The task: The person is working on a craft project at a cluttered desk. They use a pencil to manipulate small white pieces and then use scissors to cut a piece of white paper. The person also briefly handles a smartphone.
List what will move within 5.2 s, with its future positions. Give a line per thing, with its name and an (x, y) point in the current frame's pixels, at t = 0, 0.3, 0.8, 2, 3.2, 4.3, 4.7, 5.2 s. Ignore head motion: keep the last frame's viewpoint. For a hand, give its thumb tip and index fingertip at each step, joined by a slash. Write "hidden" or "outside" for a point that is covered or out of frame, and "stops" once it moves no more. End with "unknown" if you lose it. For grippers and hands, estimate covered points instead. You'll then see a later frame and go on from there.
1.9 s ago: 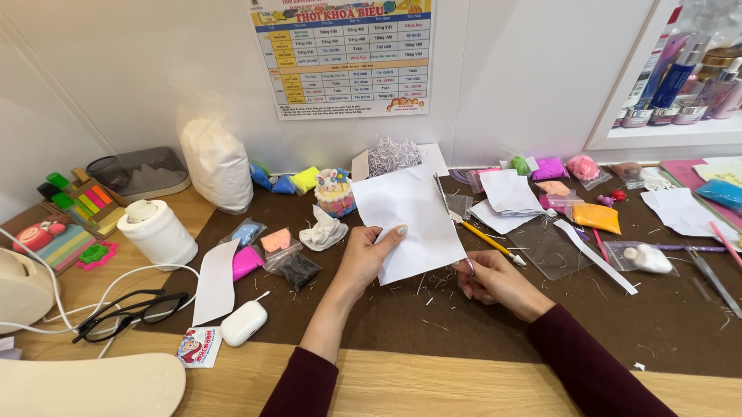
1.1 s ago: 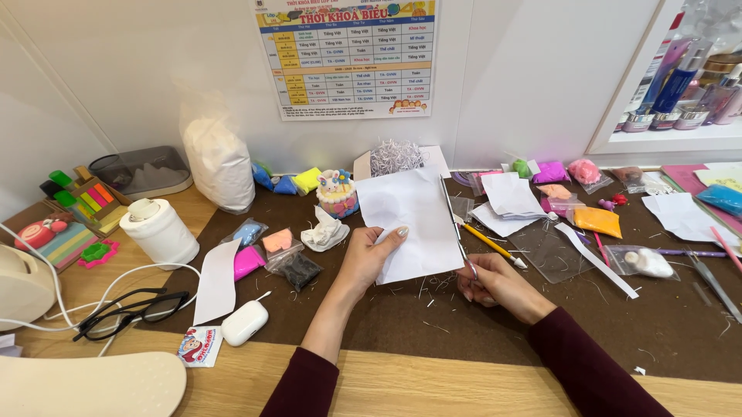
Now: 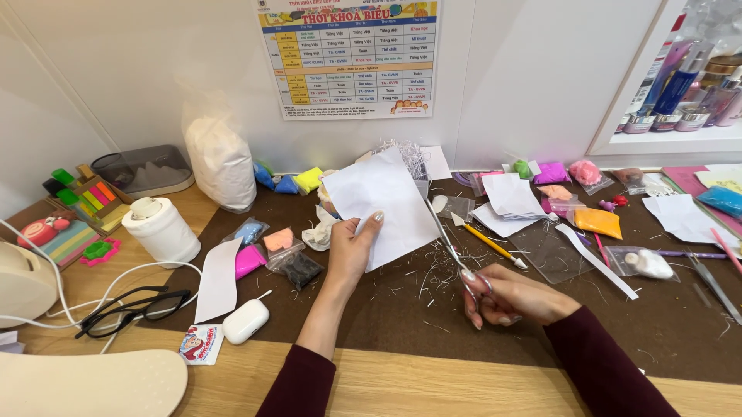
white paper sheet: (384, 210) (383, 208) (384, 209) (392, 216) (415, 234) (422, 241) (389, 213) (381, 210)
pink-handled scissors: (454, 254) (451, 253) (451, 253) (452, 257) (464, 255) (467, 245) (461, 245) (450, 255)
left hand: (380, 219)/(381, 231) (379, 219)/(381, 231) (381, 219)/(382, 232) (394, 223)/(392, 235) (416, 242)/(413, 252) (420, 250)/(415, 260) (388, 222)/(390, 234) (378, 219)/(382, 233)
right hand: (460, 273)/(471, 309) (456, 276)/(468, 309) (456, 279)/(466, 309) (450, 279)/(464, 304) (457, 270)/(461, 291) (463, 259)/(467, 284) (459, 264)/(466, 296) (452, 282)/(469, 307)

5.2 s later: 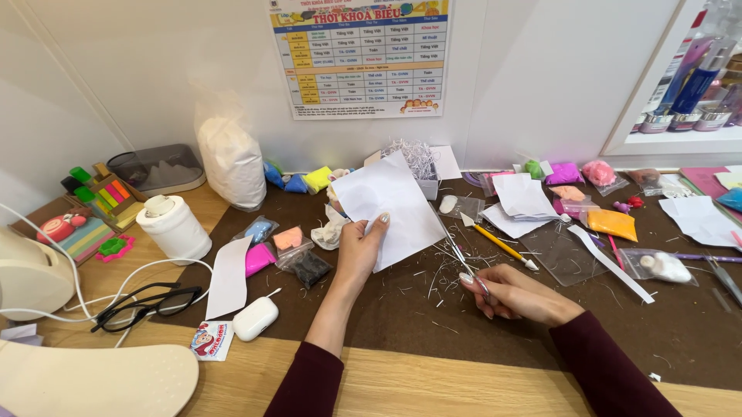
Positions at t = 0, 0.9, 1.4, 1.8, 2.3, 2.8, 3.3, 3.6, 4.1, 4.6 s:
white paper sheet: (391, 210) (391, 212) (403, 216) (406, 217) (412, 219) (414, 222) (425, 232) (425, 233) (432, 242) (433, 238)
pink-handled scissors: (460, 256) (460, 257) (465, 253) (465, 257) (466, 256) (468, 255) (472, 251) (475, 260) (480, 264) (480, 251)
left hand: (388, 219)/(391, 233) (392, 218)/(395, 232) (402, 225)/(402, 237) (409, 226)/(407, 238) (413, 229)/(412, 243) (414, 229)/(412, 244) (423, 239)/(421, 251) (425, 240)/(423, 252) (433, 250)/(429, 260) (430, 245)/(427, 257)
right hand: (463, 283)/(480, 309) (463, 284)/(479, 308) (462, 277)/(479, 307) (460, 279)/(477, 305) (460, 273)/(476, 301) (465, 273)/(476, 300) (466, 274)/(471, 297) (465, 274)/(470, 297) (469, 264)/(473, 295) (473, 260)/(477, 285)

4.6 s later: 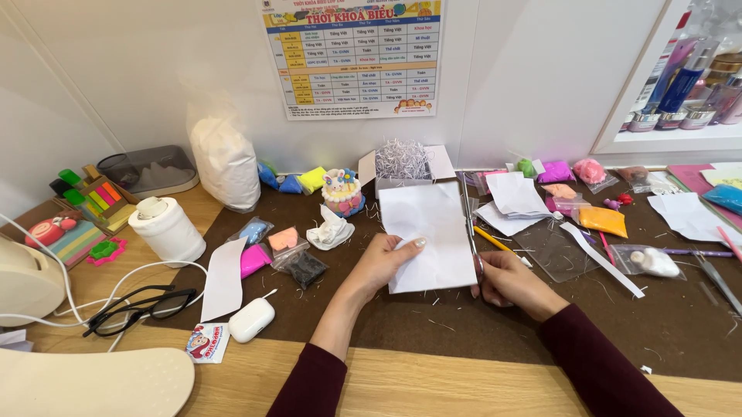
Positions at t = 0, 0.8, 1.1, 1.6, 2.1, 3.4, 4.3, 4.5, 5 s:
white paper sheet: (428, 236) (385, 213) (385, 213) (384, 211) (384, 212) (401, 217) (419, 230) stops
pink-handled scissors: (474, 249) (452, 254) (452, 255) (451, 254) (453, 254) (459, 258) (469, 255) (469, 252) (465, 246)
left hand: (425, 243)/(422, 255) (384, 220)/(386, 233) (386, 218)/(389, 233) (384, 220)/(387, 235) (385, 220)/(388, 234) (405, 223)/(402, 236) (423, 238)/(418, 250) (425, 239)/(421, 251) (419, 235)/(416, 247)
right hand: (468, 258)/(472, 282) (456, 279)/(471, 305) (457, 279)/(472, 305) (456, 279)/(471, 306) (457, 279)/(472, 305) (451, 274)/(467, 301) (459, 267)/(466, 295) (460, 266)/(463, 288) (460, 263)/(465, 284)

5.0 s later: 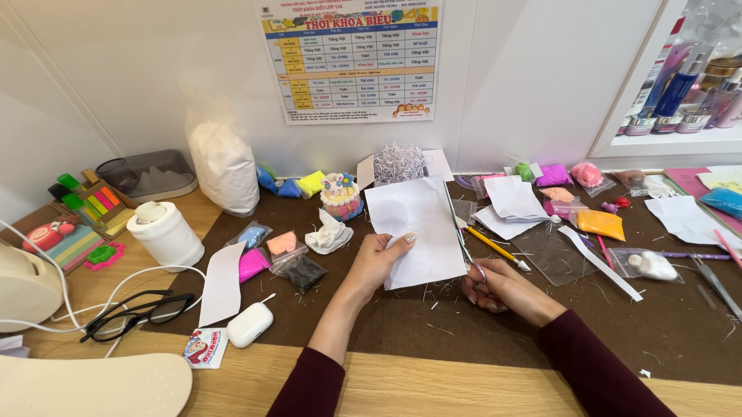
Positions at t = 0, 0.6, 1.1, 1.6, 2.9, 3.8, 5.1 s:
white paper sheet: (417, 232) (419, 233) (420, 235) (430, 248) (377, 264) (366, 265) (366, 265)
pink-handled scissors: (465, 249) (465, 248) (469, 256) (474, 261) (464, 300) stops
yellow pencil-like tool with white tips: (492, 243) (492, 243) (492, 243) (492, 243) (492, 243) (516, 250) (488, 261)
thin white paper strip: hidden hidden hidden hidden hidden (435, 253) (456, 244)
left hand: (419, 239)/(416, 251) (418, 240)/(416, 252) (425, 240)/(422, 254) (432, 254)/(429, 264) (356, 257)/(338, 216) (442, 240)/(440, 239) (454, 249)/(455, 250)
right hand: (460, 267)/(465, 288) (457, 265)/(464, 286) (461, 267)/(464, 286) (464, 260)/(466, 283) (506, 238)/(504, 234) (504, 231)/(481, 236) (474, 253)/(460, 233)

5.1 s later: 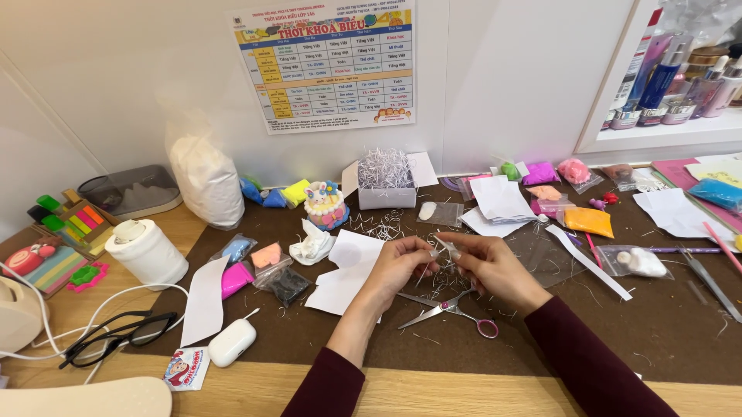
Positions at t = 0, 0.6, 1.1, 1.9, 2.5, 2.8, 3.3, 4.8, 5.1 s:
yellow pencil-like tool with white tips: (470, 265) (482, 257) (494, 250) (492, 237) (463, 263) (498, 237) (476, 278) (524, 225) (512, 234)
thin white paper strip: (437, 249) (426, 247) (432, 251) (447, 262) (435, 247) (432, 251) (436, 246) (422, 243) hidden
left hand: (436, 254)/(437, 255) (426, 244)/(428, 242) (433, 248)/(435, 244) (448, 260)/(449, 258) (433, 248)/(437, 245) (429, 250)/(433, 254) (435, 245)/(439, 245) (417, 238)/(422, 240) (374, 213)/(370, 203)
right hand: (456, 258)/(442, 237) (471, 251)/(460, 238) (462, 260)/(476, 236) (461, 237)/(462, 234) (451, 255)/(435, 235) (488, 236)/(466, 209) (455, 255)/(439, 232) (509, 224)/(494, 191) (500, 229)/(483, 200)

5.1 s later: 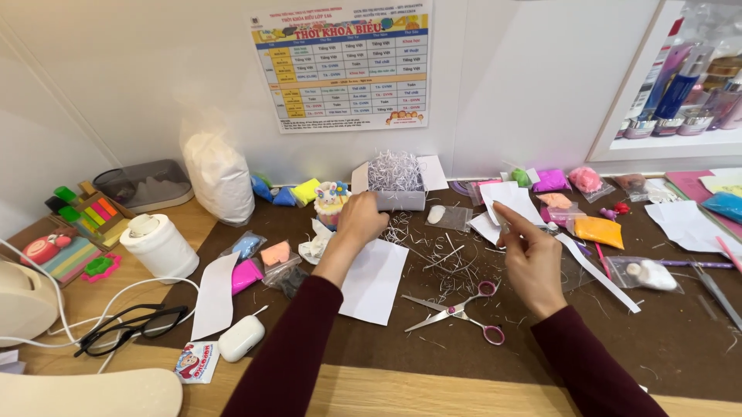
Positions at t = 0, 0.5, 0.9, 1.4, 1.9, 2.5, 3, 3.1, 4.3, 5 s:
yellow pencil-like tool with white tips: (523, 240) (518, 247) (514, 248) (487, 278) (488, 281) (506, 262) (480, 279) (479, 279) (521, 258) (520, 253)
thin white paper strip: hidden (457, 245) (444, 226) (452, 232) (449, 250) (448, 243) (442, 253) (441, 255) hidden hidden
left hand: (384, 213)/(380, 204) (452, 240)/(444, 231) (441, 222)/(440, 224) (449, 227)/(448, 233) (448, 248)/(448, 246) (437, 252)/(442, 252) (439, 251)/(443, 252) (440, 253)/(444, 255) (413, 222)/(418, 216) (436, 242)/(433, 243)
right hand: (511, 235)/(495, 205) (505, 240)/(487, 217) (507, 246)/(487, 220) (472, 249)/(458, 229) (469, 252)/(456, 236) (495, 245)/(471, 225) (462, 264)/(444, 243) (461, 264)/(443, 246) (505, 247)/(495, 220) (504, 247)/(497, 222)

